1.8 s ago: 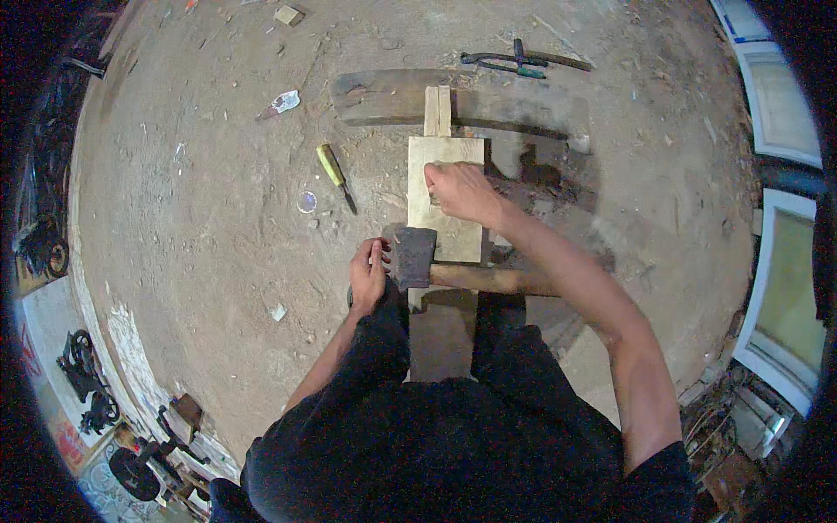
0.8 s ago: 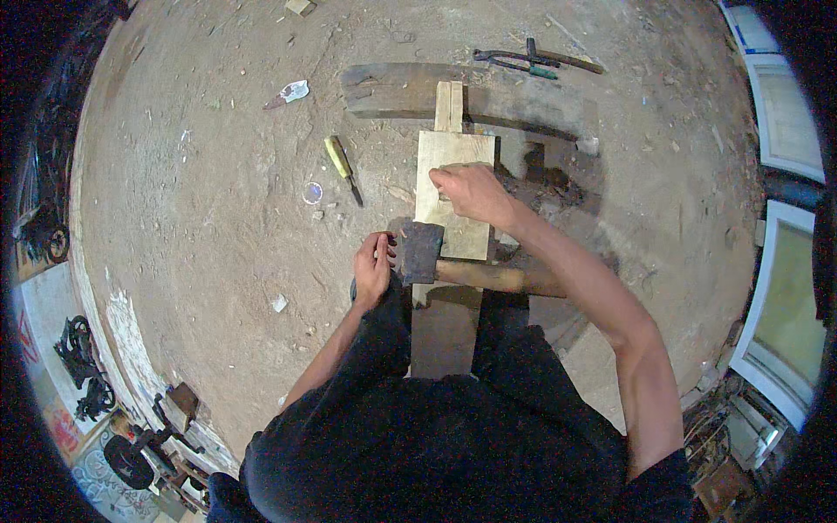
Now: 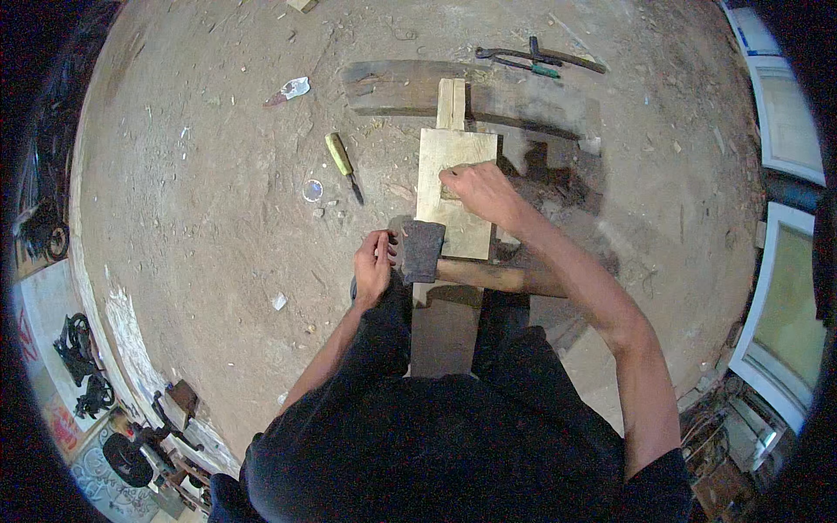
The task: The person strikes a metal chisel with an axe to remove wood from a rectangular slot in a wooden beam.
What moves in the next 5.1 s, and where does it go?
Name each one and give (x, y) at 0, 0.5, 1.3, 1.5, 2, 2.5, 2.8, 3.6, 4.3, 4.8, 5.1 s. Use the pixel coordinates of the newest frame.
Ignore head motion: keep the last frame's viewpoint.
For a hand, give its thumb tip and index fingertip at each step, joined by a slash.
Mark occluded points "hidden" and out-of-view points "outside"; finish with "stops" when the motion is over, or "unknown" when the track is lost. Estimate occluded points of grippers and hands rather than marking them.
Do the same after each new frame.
right hand: (458, 186)/(453, 179) (453, 194)/(448, 186) (456, 188)/(459, 187) (455, 181)/(458, 180) (460, 195)/(458, 192) (472, 159)/(476, 154) (457, 181)/(460, 175) (450, 190)/(452, 182) (464, 188)/(471, 185) (475, 199)/(472, 190) (465, 205)/(462, 197)

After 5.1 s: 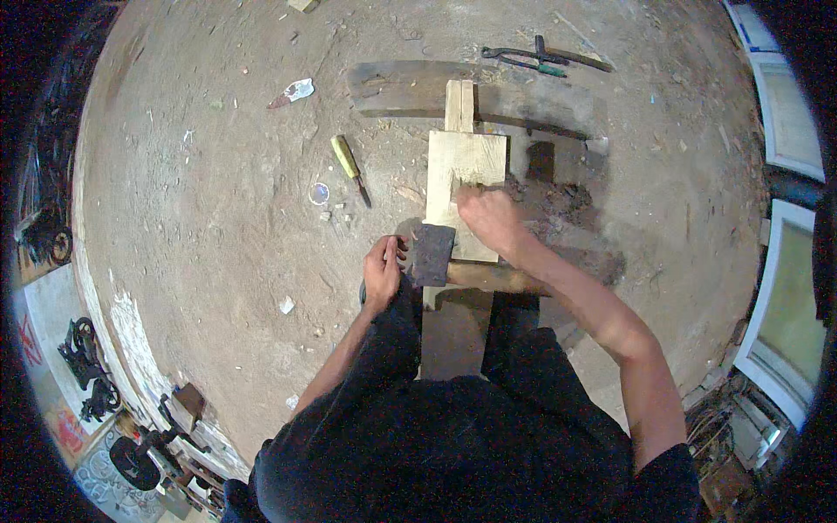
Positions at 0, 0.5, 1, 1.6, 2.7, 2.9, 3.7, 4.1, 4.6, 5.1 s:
thin bent metal pick: (460, 188) (461, 186) (462, 184) (467, 171) (467, 181) (467, 183) (465, 185) (468, 178) (464, 184) (465, 185)
right hand: (475, 207)/(471, 200) (461, 201)/(463, 196) (469, 202)/(470, 195) (475, 183)/(488, 184) (483, 198)/(482, 192) (484, 199)/(486, 195) (478, 202)/(481, 198) (480, 197)/(478, 191) (478, 201)/(482, 200) (469, 193)/(480, 199)

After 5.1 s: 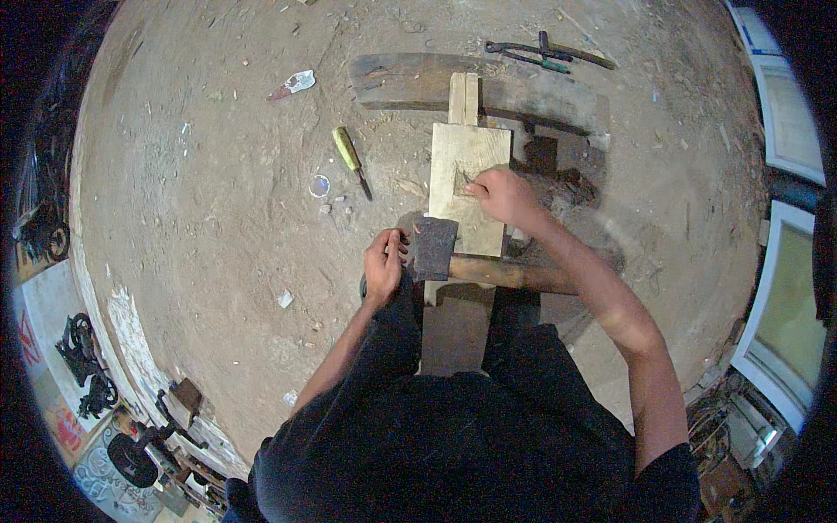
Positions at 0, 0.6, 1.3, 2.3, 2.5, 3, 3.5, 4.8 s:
thin bent metal pick: (467, 179) (466, 176) (462, 173) (496, 141) (482, 136) (503, 138) (528, 138) (472, 187)
right hand: (471, 188)/(481, 193) (471, 183)/(485, 188) (477, 196)/(474, 192) (500, 147)/(508, 141) (493, 141)/(501, 137) (502, 144)/(513, 139) (525, 145)/(532, 143) (484, 194)/(488, 194)

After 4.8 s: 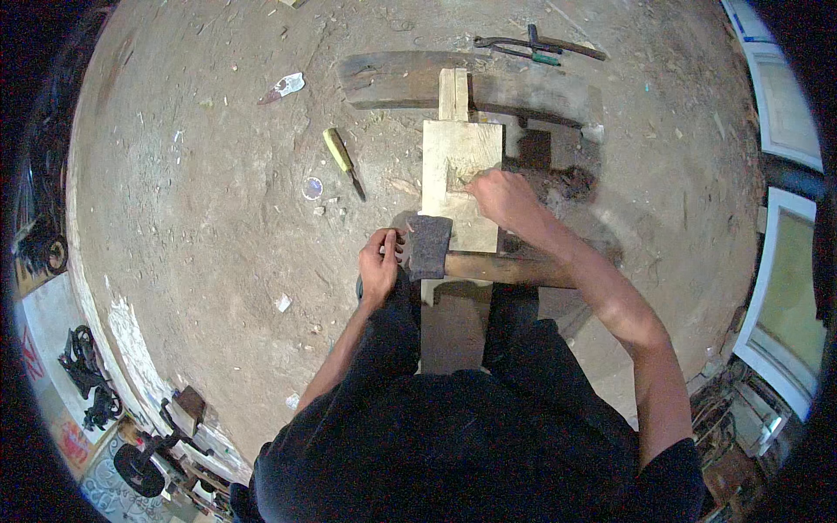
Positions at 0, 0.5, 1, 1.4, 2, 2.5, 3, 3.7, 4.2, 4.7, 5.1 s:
axe with wooden handle: (471, 265) (471, 265) (471, 265) (471, 265) (472, 268) (472, 272) (479, 283) (482, 283) (480, 275) (503, 202) (527, 190)
thin bent metal pick: (464, 183) (469, 172) (471, 175) (469, 182) (510, 192) (510, 192) (510, 192) (510, 192) (510, 192) hidden hidden
left hand: (393, 232)/(400, 234) (389, 231)/(400, 233) (393, 231)/(401, 235) (394, 231)/(403, 231) (422, 226)/(414, 231) (415, 239)/(426, 230) (433, 261)/(444, 246) (438, 264)/(441, 250) (407, 236)/(409, 238) (404, 240)/(402, 242) (400, 235)/(400, 243)
right hand: (477, 190)/(481, 190) (473, 187)/(485, 186) (474, 188)/(486, 190) (476, 185)/(489, 185) (522, 284)/(531, 259) (507, 275)/(502, 253) (521, 281)/(513, 266) (523, 279)/(513, 266) (522, 304)/(521, 269) (512, 257)/(513, 242) (531, 243)/(533, 216)

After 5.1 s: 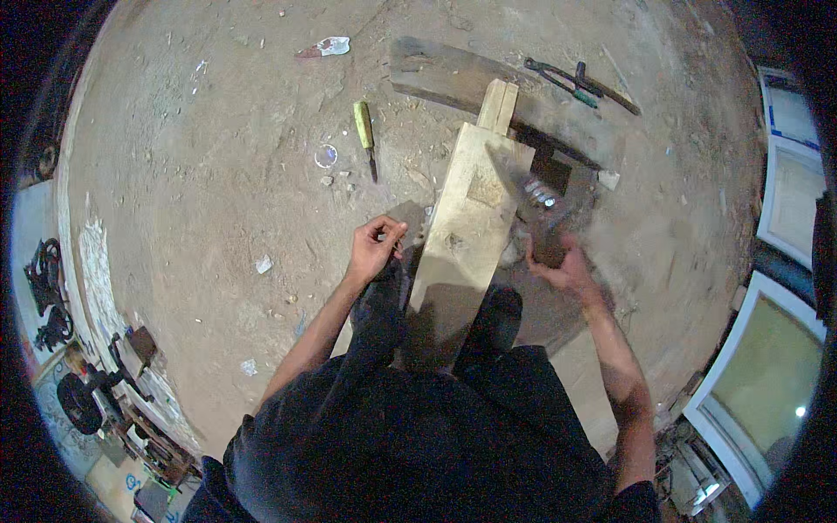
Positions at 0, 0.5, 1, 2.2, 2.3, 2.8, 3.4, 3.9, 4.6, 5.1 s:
axe with wooden handle: (541, 216) (528, 215) (575, 203) (563, 199) (562, 206) (541, 214) (535, 226) (518, 227) (525, 240) (504, 233)
left hand: (404, 226)/(402, 234) (404, 223)/(404, 234) (397, 219)/(403, 231) (393, 218)/(401, 231) (394, 218)/(402, 231) (392, 218)/(401, 230) (392, 217)/(401, 229) (392, 217)/(401, 230) (390, 217)/(399, 230) (403, 226)/(405, 232)
right hand: (528, 266)/(535, 241) (529, 257)/(530, 253) (548, 235)/(549, 232) (539, 230)/(541, 231) (539, 230)/(542, 228) (535, 243)/(540, 254) (539, 257)/(544, 263) (537, 266)/(553, 259) (526, 277)/(532, 259) (520, 274)/(525, 260)

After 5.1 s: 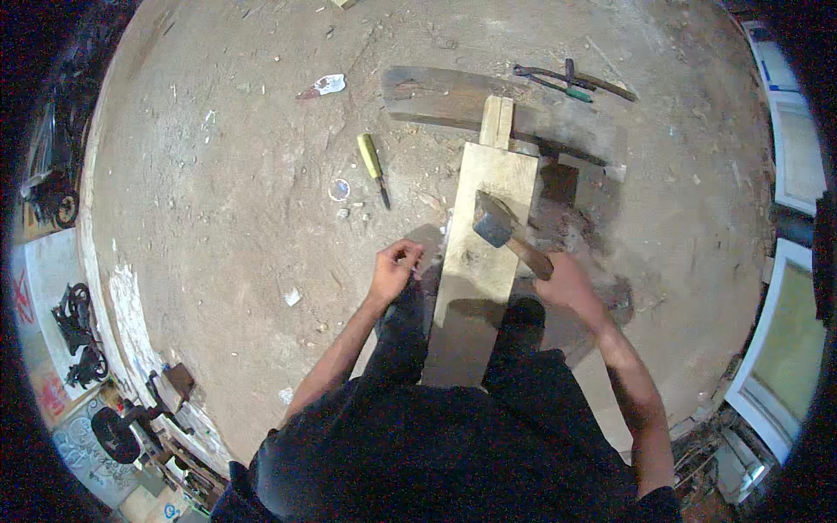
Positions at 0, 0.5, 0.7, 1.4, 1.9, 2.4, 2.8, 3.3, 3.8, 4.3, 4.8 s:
axe with wooden handle: (514, 242) (523, 253) (531, 253) (530, 242) (519, 263) (500, 244) (487, 249) (485, 242) (488, 263) (476, 265) (484, 263)
left hand: (419, 248)/(422, 253) (426, 252)/(425, 253) (427, 252)/(426, 252) (415, 236)/(414, 213) (366, 211)/(365, 187) (393, 240)/(399, 222) (461, 322)/(484, 312) (450, 317)/(477, 313) (475, 337)/(500, 333) (478, 333)/(501, 320) (463, 335)/(487, 323)
right hand: (536, 280)/(541, 266) (537, 291)/(542, 269) (539, 293)/(543, 271) (534, 290)/(535, 283) (528, 296)/(528, 279) (525, 282)/(528, 270) (518, 289)/(520, 273) (510, 292)/(512, 280) (520, 289)/(523, 272) (502, 303)/(504, 282) (506, 298)/(511, 277)

